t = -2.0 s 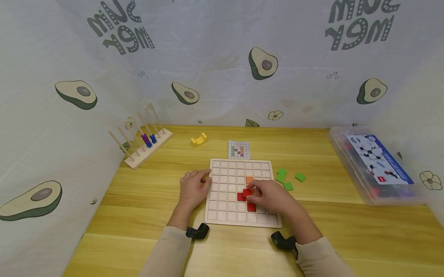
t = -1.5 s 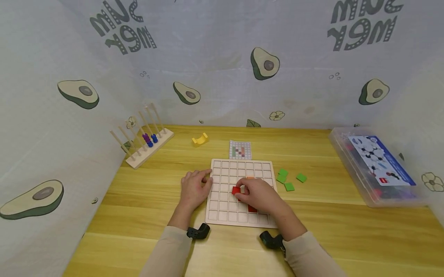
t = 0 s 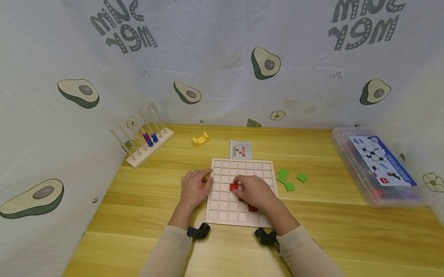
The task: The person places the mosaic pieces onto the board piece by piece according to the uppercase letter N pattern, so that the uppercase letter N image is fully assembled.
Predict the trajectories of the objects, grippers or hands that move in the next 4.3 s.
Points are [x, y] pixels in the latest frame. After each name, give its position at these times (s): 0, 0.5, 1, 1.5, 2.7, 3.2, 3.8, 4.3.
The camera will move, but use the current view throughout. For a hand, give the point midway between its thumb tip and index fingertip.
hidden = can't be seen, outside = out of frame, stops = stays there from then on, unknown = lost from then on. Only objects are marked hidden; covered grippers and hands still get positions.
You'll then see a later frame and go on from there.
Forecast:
green square mosaic tile: [289, 186] [289, 186] [289, 186] [289, 186] [283, 185] [262, 184] [239, 183] [228, 178]
right hand: [241, 189] [245, 190] [278, 187] [300, 189] [295, 188] [273, 187] [249, 186] [237, 181]

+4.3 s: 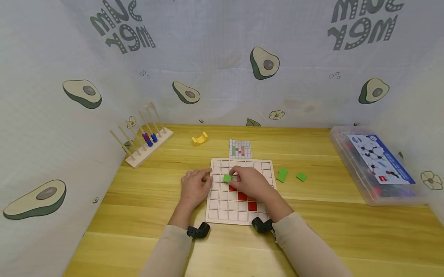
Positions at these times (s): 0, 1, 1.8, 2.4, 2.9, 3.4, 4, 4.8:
green square mosaic tile: [301, 177] [301, 177] [301, 177] [301, 177] [301, 177] [301, 176] [299, 176] [272, 175]
right hand: [237, 181] [241, 180] [282, 175] [306, 175] [314, 179] [314, 180] [311, 178] [283, 179]

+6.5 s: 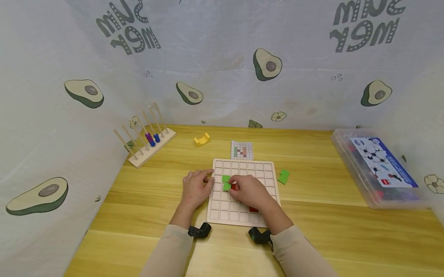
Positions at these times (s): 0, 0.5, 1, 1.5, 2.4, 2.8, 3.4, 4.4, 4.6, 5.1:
green square mosaic tile: [283, 179] [283, 179] [283, 179] [283, 179] [283, 179] [283, 179] [283, 179] [280, 177] [272, 177] [249, 185]
right hand: [236, 189] [235, 189] [238, 188] [260, 185] [293, 181] [296, 183] [296, 184] [292, 181] [284, 181] [261, 188]

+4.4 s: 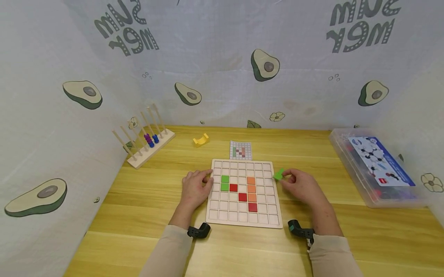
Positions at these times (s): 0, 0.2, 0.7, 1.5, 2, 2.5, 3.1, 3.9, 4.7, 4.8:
green square mosaic tile: [278, 176] [271, 177] [248, 184] [229, 192] [224, 195] stops
right hand: [290, 180] [282, 180] [260, 188] [241, 196] [235, 197] [236, 197] [260, 185] [294, 174] stops

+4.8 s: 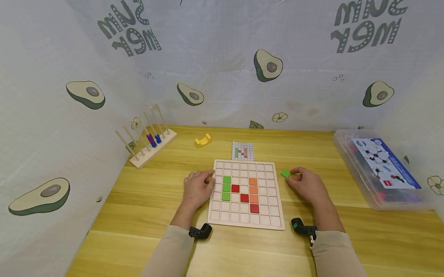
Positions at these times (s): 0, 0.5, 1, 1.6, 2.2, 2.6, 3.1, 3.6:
green square mosaic tile: [286, 174] [285, 174] [284, 172] [267, 177] [249, 186] [239, 197] [228, 203] [225, 205]
right hand: [298, 177] [299, 177] [297, 175] [279, 180] [261, 191] [251, 202] [239, 207] [236, 209]

